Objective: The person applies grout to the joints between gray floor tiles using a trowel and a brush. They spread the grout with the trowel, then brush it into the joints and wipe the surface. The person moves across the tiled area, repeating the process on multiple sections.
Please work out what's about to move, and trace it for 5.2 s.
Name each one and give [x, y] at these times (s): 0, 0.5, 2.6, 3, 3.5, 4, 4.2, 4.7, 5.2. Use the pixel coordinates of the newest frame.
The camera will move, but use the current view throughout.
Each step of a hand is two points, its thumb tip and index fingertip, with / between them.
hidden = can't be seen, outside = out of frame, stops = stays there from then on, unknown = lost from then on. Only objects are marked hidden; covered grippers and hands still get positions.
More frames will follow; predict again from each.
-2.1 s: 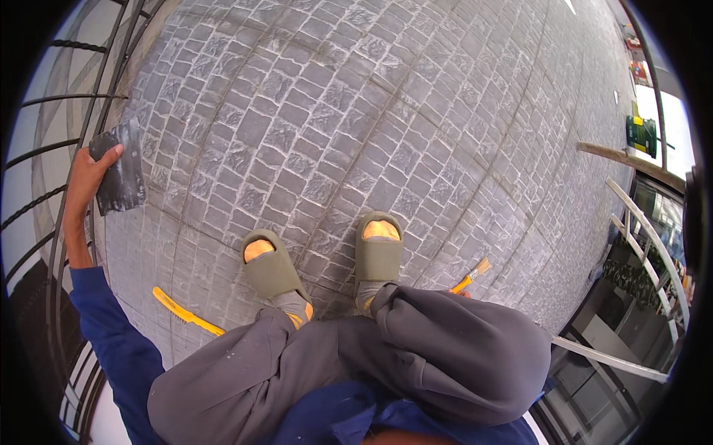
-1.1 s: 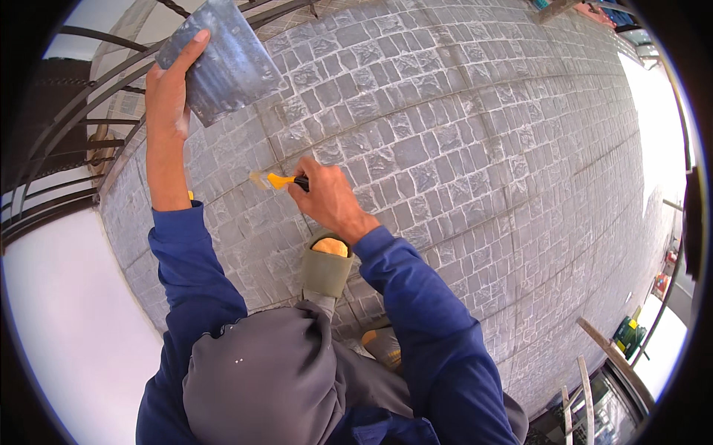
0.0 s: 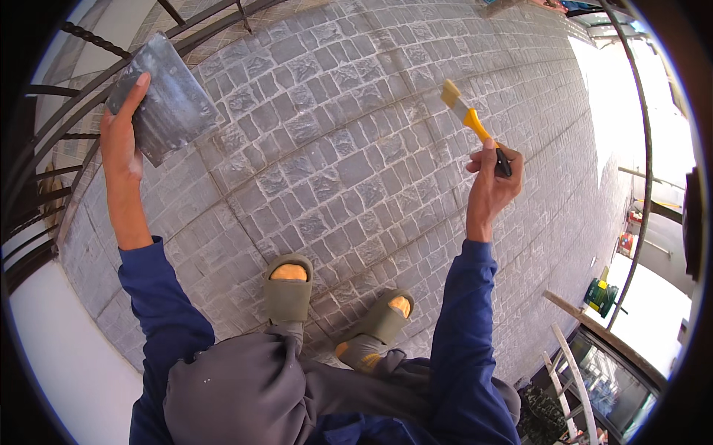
gray metal scraper plate: [167, 98] [175, 107] [161, 119] [173, 110] [172, 120] [165, 126] [170, 118] [169, 119] [224, 129]
yellow-handled paintbrush: [474, 122] [503, 123] [475, 140] [260, 210] [494, 114] [475, 116] [409, 118] [403, 122] [488, 330]
left hand: [145, 75]/[144, 77] [154, 82]/[150, 86] [141, 99]/[144, 98] [151, 89]/[152, 89] [147, 99]/[150, 99] [140, 104]/[143, 103] [147, 99]/[149, 97] [149, 100]/[151, 99] [225, 109]/[215, 114]
right hand: [483, 142]/[482, 148] [501, 129]/[499, 138] [444, 155]/[451, 149] [284, 222]/[284, 206] [502, 135]/[503, 129] [471, 130]/[476, 124] [419, 151]/[426, 140] [422, 144]/[427, 134] [494, 307]/[501, 307]

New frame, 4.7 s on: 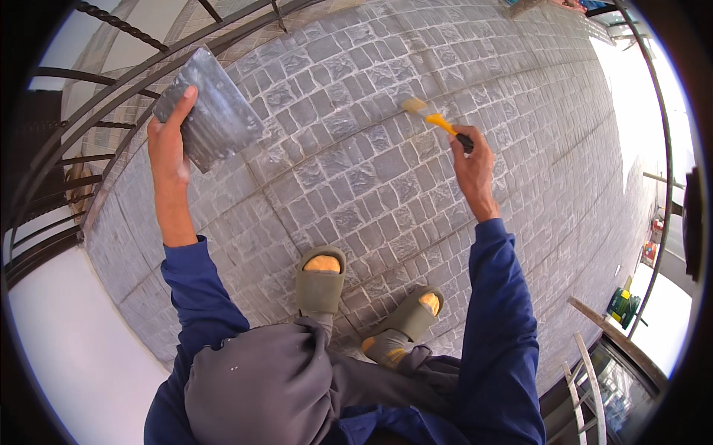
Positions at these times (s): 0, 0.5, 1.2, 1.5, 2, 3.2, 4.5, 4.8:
gray metal scraper plate: [209, 109] [265, 120] [416, 173] [428, 190] [431, 177] [444, 213] [466, 170] [371, 90]
yellow-handled paintbrush: [437, 120] [514, 331] [502, 225] [534, 201] [517, 219] [516, 214] [513, 227] [481, 294]
left hand: [191, 90]/[191, 90] [267, 101]/[256, 107] [438, 167]/[404, 146] [449, 185]/[423, 165] [419, 167]/[436, 162] [423, 223]/[442, 228] [462, 173]/[455, 166] [391, 73]/[361, 71]
right hand: [455, 142]/[460, 132] [521, 307]/[527, 309] [542, 229]/[527, 227] [550, 227]/[541, 220] [543, 243]/[533, 233] [535, 237]/[526, 231] [527, 249]/[520, 248] [512, 266]/[499, 278]

